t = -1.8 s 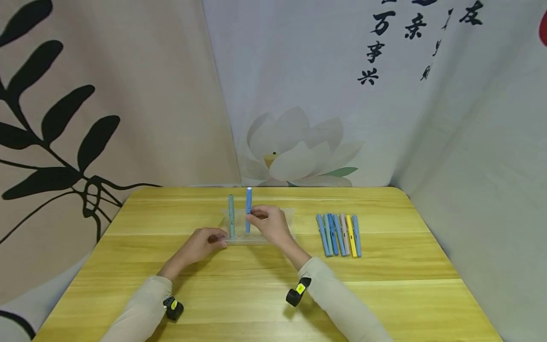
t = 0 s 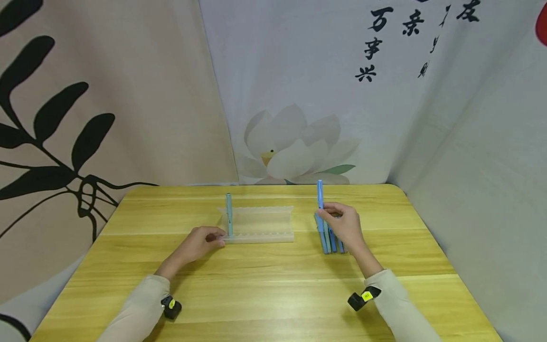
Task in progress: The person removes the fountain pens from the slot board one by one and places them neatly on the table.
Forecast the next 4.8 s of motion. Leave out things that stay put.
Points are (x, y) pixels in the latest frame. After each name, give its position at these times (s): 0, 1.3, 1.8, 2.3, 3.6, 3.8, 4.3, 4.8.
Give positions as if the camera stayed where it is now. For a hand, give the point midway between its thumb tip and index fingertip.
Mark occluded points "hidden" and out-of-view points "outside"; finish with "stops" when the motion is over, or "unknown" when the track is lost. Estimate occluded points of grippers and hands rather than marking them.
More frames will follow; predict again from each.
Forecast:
blue fountain pen: (320, 202) (363, 221) (364, 228) (364, 232) stops
right hand: (314, 208) (357, 221) (359, 229) (358, 232) (335, 212) (323, 210) (293, 212) (262, 219)

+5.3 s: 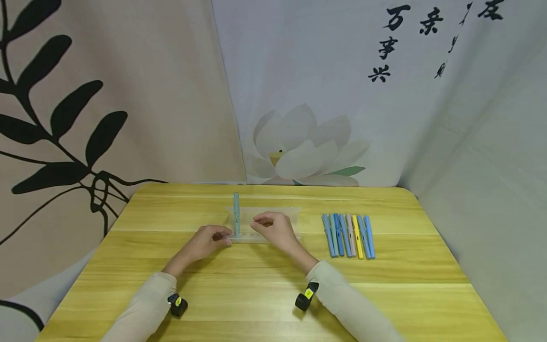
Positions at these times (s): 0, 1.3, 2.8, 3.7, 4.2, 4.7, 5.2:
pale teal fountain pen: (237, 215) (237, 214) (273, 201) (312, 203) (331, 206) (354, 210) (372, 218)
right hand: (247, 222) (231, 222) (266, 207) (306, 207) (324, 210) (348, 214) (366, 220)

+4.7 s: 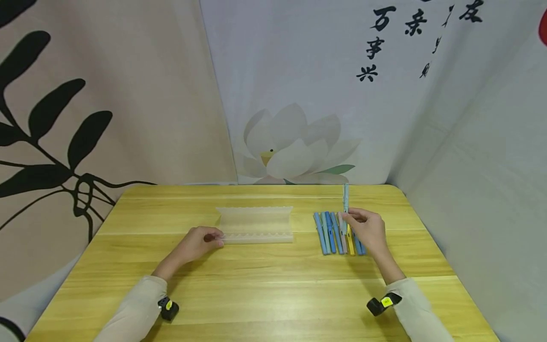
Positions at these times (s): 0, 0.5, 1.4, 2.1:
pale teal fountain pen: (345, 208) (362, 215) (372, 231) (370, 233)
right hand: (339, 212) (357, 217) (366, 232) (365, 233)

